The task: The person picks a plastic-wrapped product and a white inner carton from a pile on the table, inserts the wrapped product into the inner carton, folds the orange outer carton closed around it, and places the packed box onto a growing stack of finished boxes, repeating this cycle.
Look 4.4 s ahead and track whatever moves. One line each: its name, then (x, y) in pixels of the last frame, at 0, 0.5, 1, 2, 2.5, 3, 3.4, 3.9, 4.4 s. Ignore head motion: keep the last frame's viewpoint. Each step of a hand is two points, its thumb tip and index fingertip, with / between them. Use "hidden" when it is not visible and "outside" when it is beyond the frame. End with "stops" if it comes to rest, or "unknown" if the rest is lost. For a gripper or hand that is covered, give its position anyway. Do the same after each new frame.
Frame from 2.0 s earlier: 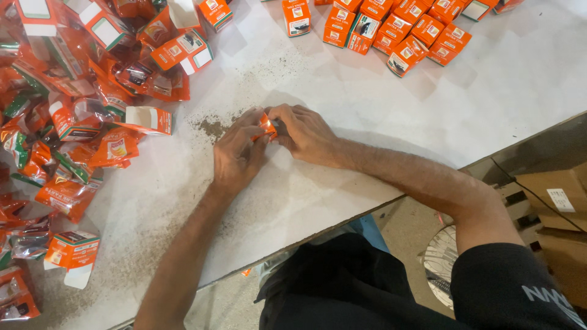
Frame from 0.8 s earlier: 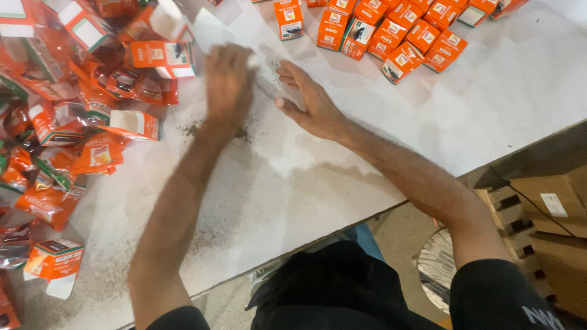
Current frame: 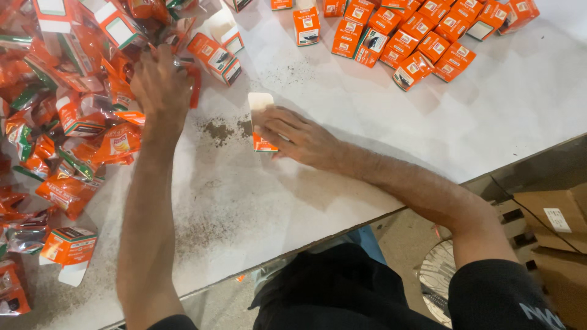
orange carton: (264, 131) (263, 129) (260, 127) (258, 125) (260, 129) (263, 129) (264, 132) (323, 39) (323, 39)
orange carton: (214, 57) (214, 57) (214, 57) (214, 57) (214, 57) (214, 57) (214, 57) (226, 68) (282, 54)
orange plastic-wrapped product: (147, 73) (258, 140) (261, 128) (258, 127) hidden hidden hidden hidden hidden
left hand: (184, 67)/(165, 44) (257, 151)/(258, 146) (259, 131)/(255, 122) (265, 120)/(257, 110) (255, 125)/(257, 117) (261, 136)/(258, 124) (262, 147)/(260, 138) (214, 71)/(214, 45) (267, 88)/(258, 56)
right hand: (279, 155)/(256, 126) (270, 149)/(265, 132) (268, 148)/(258, 109) (272, 145)/(269, 103) (276, 144)/(266, 119) (272, 141)/(272, 116) (272, 144)/(270, 119) (298, 97)/(301, 60) (307, 97)/(290, 57)

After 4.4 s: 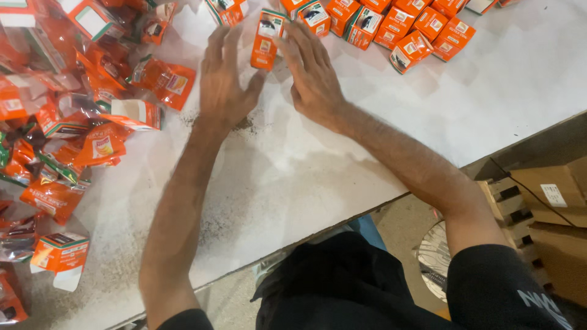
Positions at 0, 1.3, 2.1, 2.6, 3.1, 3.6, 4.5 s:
orange carton: (267, 39) (256, 110) (254, 110) (253, 113) (261, 116) (259, 115) hidden
orange carton: (227, 9) (227, 9) (227, 9) (227, 9) (227, 9) (227, 9) (269, 6)
orange plastic-wrapped product: (167, 82) (263, 117) (257, 105) (253, 112) hidden hidden hidden
left hand: (256, 76)/(244, 41) (257, 125)/(256, 112) (254, 107)/(254, 95) (246, 115)/(255, 103) (253, 114)/(256, 98) (261, 127)/(258, 116) (262, 23)/(258, 17)
right hand: (299, 84)/(279, 41) (269, 131)/(260, 101) (268, 132)/(267, 90) (274, 132)/(257, 106) (270, 131)/(269, 99) (268, 130)/(270, 97) (285, 87)/(296, 36)

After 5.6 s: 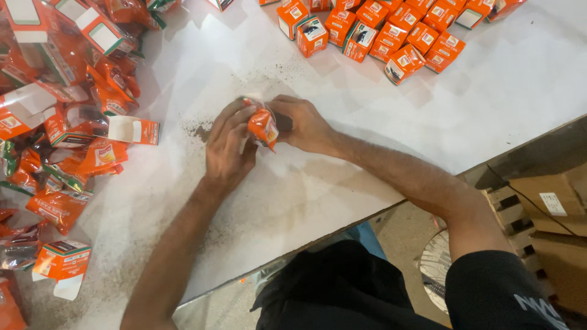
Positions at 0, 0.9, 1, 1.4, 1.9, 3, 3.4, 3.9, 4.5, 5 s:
orange carton: (266, 124) (254, 122) (254, 121) (254, 123) (260, 124) (304, 53) stops
orange plastic-wrapped product: hidden hidden hidden hidden hidden (110, 87) (119, 74) (197, 112) (253, 115) (260, 117)
left hand: (253, 132)/(250, 118) (252, 116)/(249, 114) (252, 118)/(250, 115) (249, 116)/(246, 116) (257, 133)/(255, 122) (248, 114)/(246, 110) (148, 89)/(136, 71) (208, 117)/(190, 92) (258, 127)/(257, 123) (257, 112)/(256, 106)
right hand: (270, 141)/(260, 109) (271, 138)/(262, 107) (273, 138)/(257, 112) (274, 139)/(261, 118) (271, 137)/(272, 110) (266, 136)/(254, 93) (265, 127)/(268, 89) (266, 137)/(261, 97) (266, 142)/(262, 109) (266, 140)/(261, 101)

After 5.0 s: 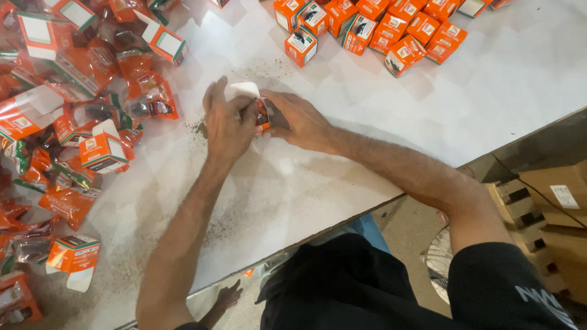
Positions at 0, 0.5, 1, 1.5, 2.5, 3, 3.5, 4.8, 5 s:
orange carton: hidden hidden (259, 34) (259, 34) (279, 76) (260, 113) (261, 115) (256, 114) (256, 115)
orange plastic-wrapped product: (151, 99) (151, 99) (151, 99) (151, 99) (151, 99) (177, 83) (262, 119) (257, 116) hidden
left hand: (257, 108)/(256, 102) (249, 114)/(251, 107) (251, 118)/(251, 103) (260, 131)/(256, 123) (254, 119)/(258, 96) (191, 90)/(181, 77) (261, 130)/(256, 103) (243, 112)/(248, 113) (251, 107)/(249, 110)
right hand: (266, 136)/(260, 97) (268, 136)/(258, 109) (267, 134)/(268, 108) (266, 133)/(265, 106) (277, 102)/(275, 76) (268, 132)/(263, 97) (269, 136)/(263, 101) (268, 131)/(260, 109) (270, 133)/(262, 111)

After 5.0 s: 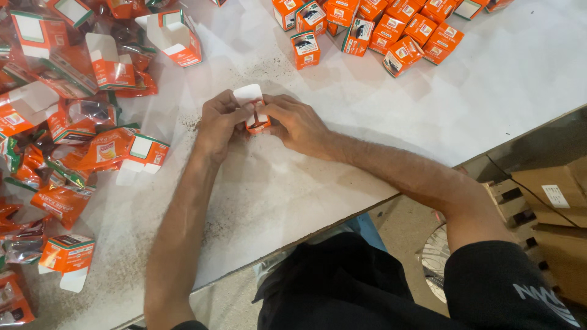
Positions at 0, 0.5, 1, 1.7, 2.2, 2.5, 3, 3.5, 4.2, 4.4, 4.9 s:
orange carton: (177, 39) (177, 39) (177, 39) (264, 97) (260, 106) (259, 108) (264, 114) (258, 106) (252, 111) (252, 113) (258, 115)
orange carton: (112, 66) (112, 66) (112, 66) (112, 66) (138, 64) (165, 84) stops
orange plastic-wrapped product: (139, 82) (139, 82) (139, 82) (139, 82) (183, 67) (231, 106) (253, 111) (258, 106) (251, 111) hidden hidden
left hand: (249, 105)/(246, 108) (261, 131)/(257, 114) (258, 133)/(255, 130) (246, 100)/(246, 91) (193, 78)/(178, 48) (230, 120)/(229, 93) (254, 124)/(246, 122) (256, 111)/(256, 101) (241, 116)/(249, 110) (247, 109)/(248, 106) (258, 126)/(256, 113)
right hand: (268, 132)/(260, 109) (267, 129)/(269, 95) (266, 134)/(263, 116) (271, 117)/(273, 66) (264, 126)/(260, 91) (269, 127)/(261, 94) (268, 133)/(260, 104) (266, 134)/(259, 105) (270, 131)/(259, 109) (271, 132)/(259, 111) (268, 129)/(272, 101)

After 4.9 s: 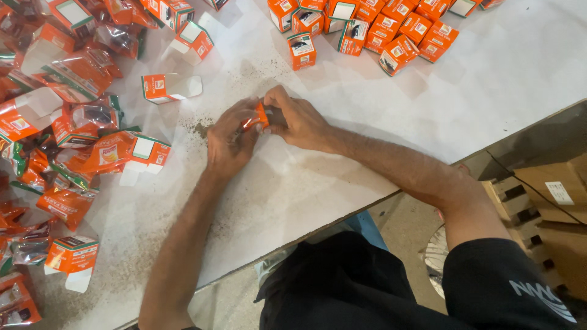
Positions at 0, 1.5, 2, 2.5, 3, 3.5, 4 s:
orange carton: (257, 116) (310, 15) stops
orange carton: (166, 87) (250, 115) (248, 126) (249, 118) (249, 121) (243, 117) (251, 124)
orange plastic-wrapped product: (110, 153) (110, 153) (182, 137) (249, 128) (253, 122) (243, 118) hidden
left hand: (257, 126)/(255, 114) (170, 128)/(140, 104) (187, 145)/(176, 124) (251, 140)/(245, 120) (249, 120)/(241, 111) (245, 122)/(243, 113) (245, 124)/(245, 107)
right hand: (267, 130)/(270, 101) (254, 137)/(250, 100) (258, 146)/(249, 109) (262, 143)/(253, 109) (260, 144)/(251, 105) (264, 148)/(249, 114) (266, 139)/(259, 117)

